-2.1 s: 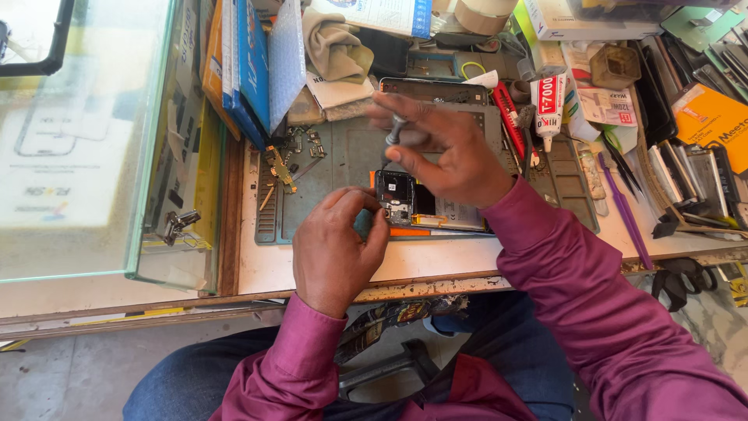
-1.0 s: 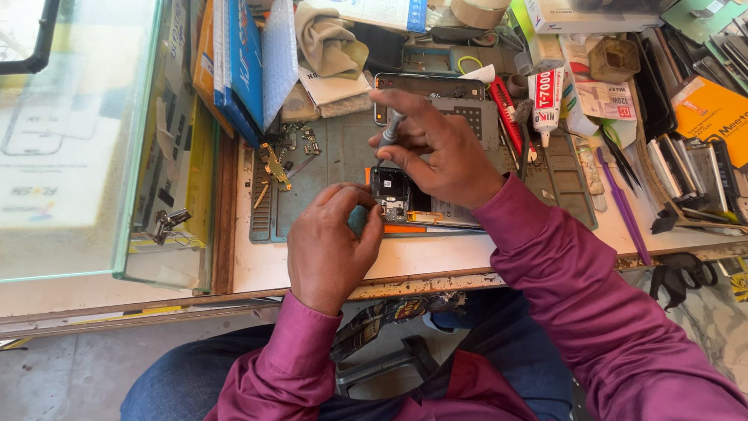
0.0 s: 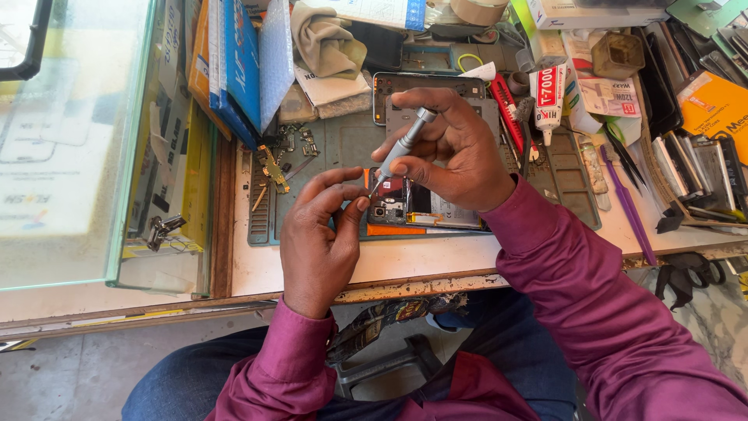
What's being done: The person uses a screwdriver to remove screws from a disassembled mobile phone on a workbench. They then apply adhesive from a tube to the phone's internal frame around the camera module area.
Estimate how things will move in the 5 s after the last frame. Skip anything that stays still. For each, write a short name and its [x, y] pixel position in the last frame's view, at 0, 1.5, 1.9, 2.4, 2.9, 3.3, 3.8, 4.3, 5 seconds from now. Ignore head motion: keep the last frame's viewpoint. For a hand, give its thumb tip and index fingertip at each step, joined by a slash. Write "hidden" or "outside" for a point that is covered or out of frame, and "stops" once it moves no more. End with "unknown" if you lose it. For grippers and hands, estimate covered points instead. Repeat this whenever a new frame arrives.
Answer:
silver precision screwdriver: [402, 147] [398, 151] [398, 148] [393, 156] [386, 162] [380, 161] stops
left hand: [363, 199]/[367, 191] [357, 196]/[363, 197] [356, 194]/[362, 187] [349, 203]/[355, 187] [349, 203]/[355, 192] [350, 204]/[358, 194] [352, 206]/[358, 194] [348, 203]/[353, 187] [349, 202]/[353, 186]
right hand: [400, 167]/[400, 98] [396, 170]/[398, 110] [395, 171]/[394, 104] [385, 181]/[375, 120] [380, 186]/[368, 128] [384, 177]/[367, 118] [382, 178]/[363, 128] [372, 185]/[352, 126] [377, 184]/[358, 134]

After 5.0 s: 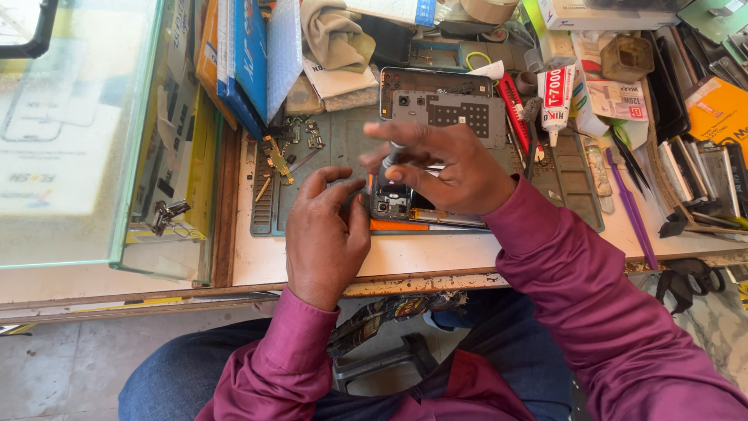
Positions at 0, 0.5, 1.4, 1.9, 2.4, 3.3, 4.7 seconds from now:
silver precision screwdriver: [392, 159] [395, 152] [405, 148] [401, 154] [401, 150] [551, 150] [539, 181]
left hand: [357, 196]/[361, 180] [360, 196]/[364, 180] [370, 199]/[370, 190] [369, 199]/[369, 191] [366, 200]/[372, 190] [396, 212]/[371, 172] [399, 216]/[375, 171]
right hand: [387, 179]/[370, 127] [391, 177]/[378, 118] [403, 167]/[403, 101] [398, 176]/[396, 115] [395, 175]/[391, 114] [536, 158]/[589, 97] [515, 194]/[550, 146]

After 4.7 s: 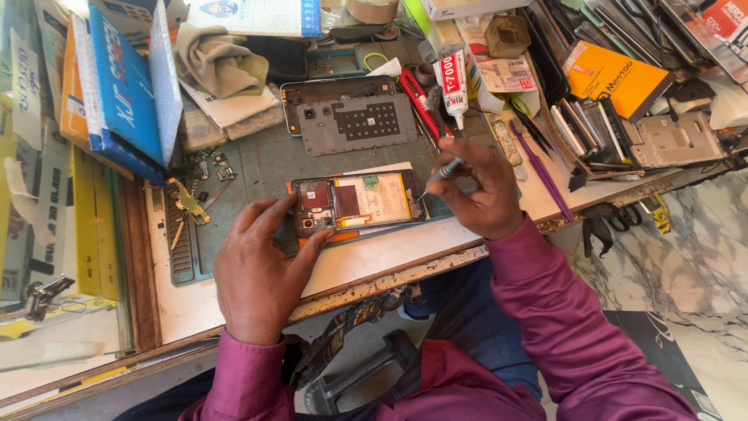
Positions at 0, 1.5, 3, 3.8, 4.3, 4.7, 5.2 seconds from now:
silver precision screwdriver: [446, 171] [447, 167] [467, 173] [466, 169] [454, 147] [453, 147] [453, 139]
left hand: [327, 233]/[292, 195] [325, 233]/[293, 196] [327, 233]/[293, 195] [334, 240]/[306, 202] stops
right hand: [430, 187]/[446, 137] [430, 180]/[442, 128] [452, 182]/[493, 127] [447, 174]/[491, 125] [437, 153]/[471, 103] [435, 153]/[471, 102] [437, 141]/[469, 93]

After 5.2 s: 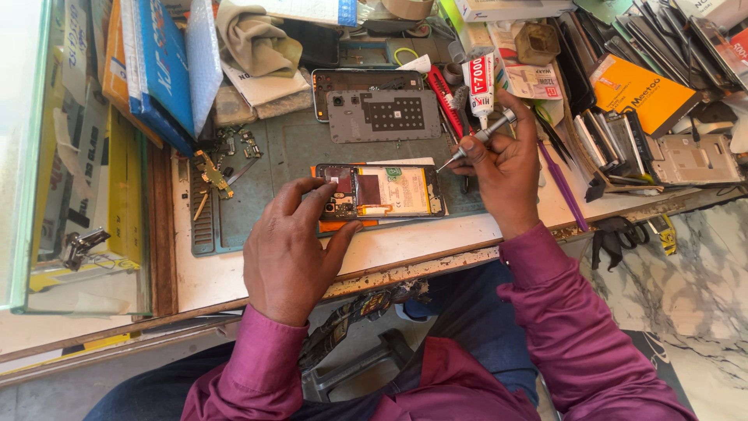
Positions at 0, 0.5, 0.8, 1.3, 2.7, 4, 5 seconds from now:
silver precision screwdriver: [479, 138] [475, 139] [475, 139] [476, 138] [461, 147] [465, 145] [460, 141]
right hand: [464, 138]/[500, 94] [461, 136]/[494, 95] [460, 136]/[494, 95] [461, 136]/[496, 94] [454, 154]/[468, 104] stops

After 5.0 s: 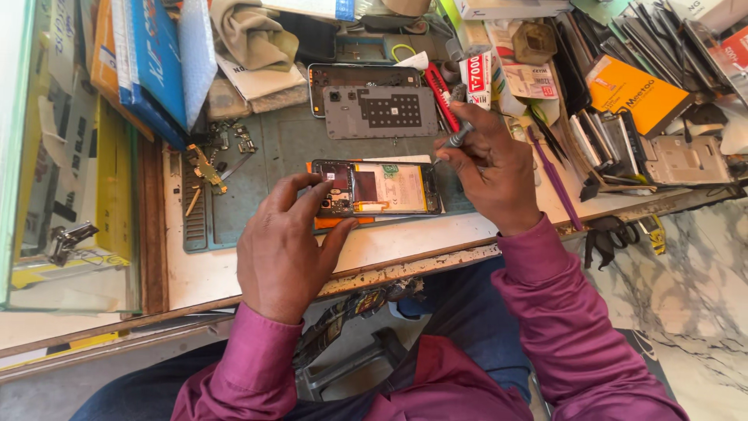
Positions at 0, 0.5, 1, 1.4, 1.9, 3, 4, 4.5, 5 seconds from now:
silver precision screwdriver: [456, 139] [470, 167] [427, 196] [424, 198] [430, 205] [422, 211] [482, 196] [476, 191] [464, 192]
left hand: [350, 222]/[327, 183] [351, 223]/[332, 185] [375, 239]/[373, 220] [372, 237]/[370, 227] [359, 228]/[360, 223] [363, 230]/[359, 225] [355, 224]/[330, 168] stops
right hand: [445, 154]/[459, 103] [463, 168]/[503, 118] [417, 203]/[447, 150] [415, 206]/[443, 154] [427, 213]/[460, 184] [414, 223]/[445, 193] [475, 201]/[514, 156] [460, 199]/[490, 152] [453, 205]/[460, 156]

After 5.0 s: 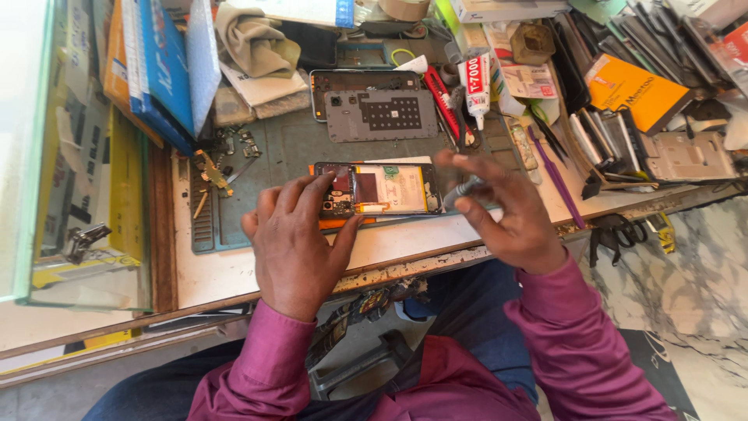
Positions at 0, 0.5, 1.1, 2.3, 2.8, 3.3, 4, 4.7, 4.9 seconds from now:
silver precision screwdriver: [463, 189] [466, 184] [467, 188] [478, 175] [476, 163] [469, 142] [470, 144] [434, 191] [424, 199]
left hand: [357, 221]/[330, 171] [358, 218]/[334, 170] [356, 218]/[335, 174] [357, 219]/[334, 176] [356, 219]/[334, 178] [357, 219]/[335, 177] [357, 221]/[334, 179] [378, 236]/[372, 216] [376, 234]/[372, 216]
right hand: [452, 202]/[458, 154] [465, 199]/[473, 146] [458, 199]/[469, 146] [469, 178]/[498, 134] [472, 160]/[503, 118] [461, 139]/[487, 110] [463, 137]/[490, 109] [433, 193]/[454, 159] [424, 201]/[442, 167]

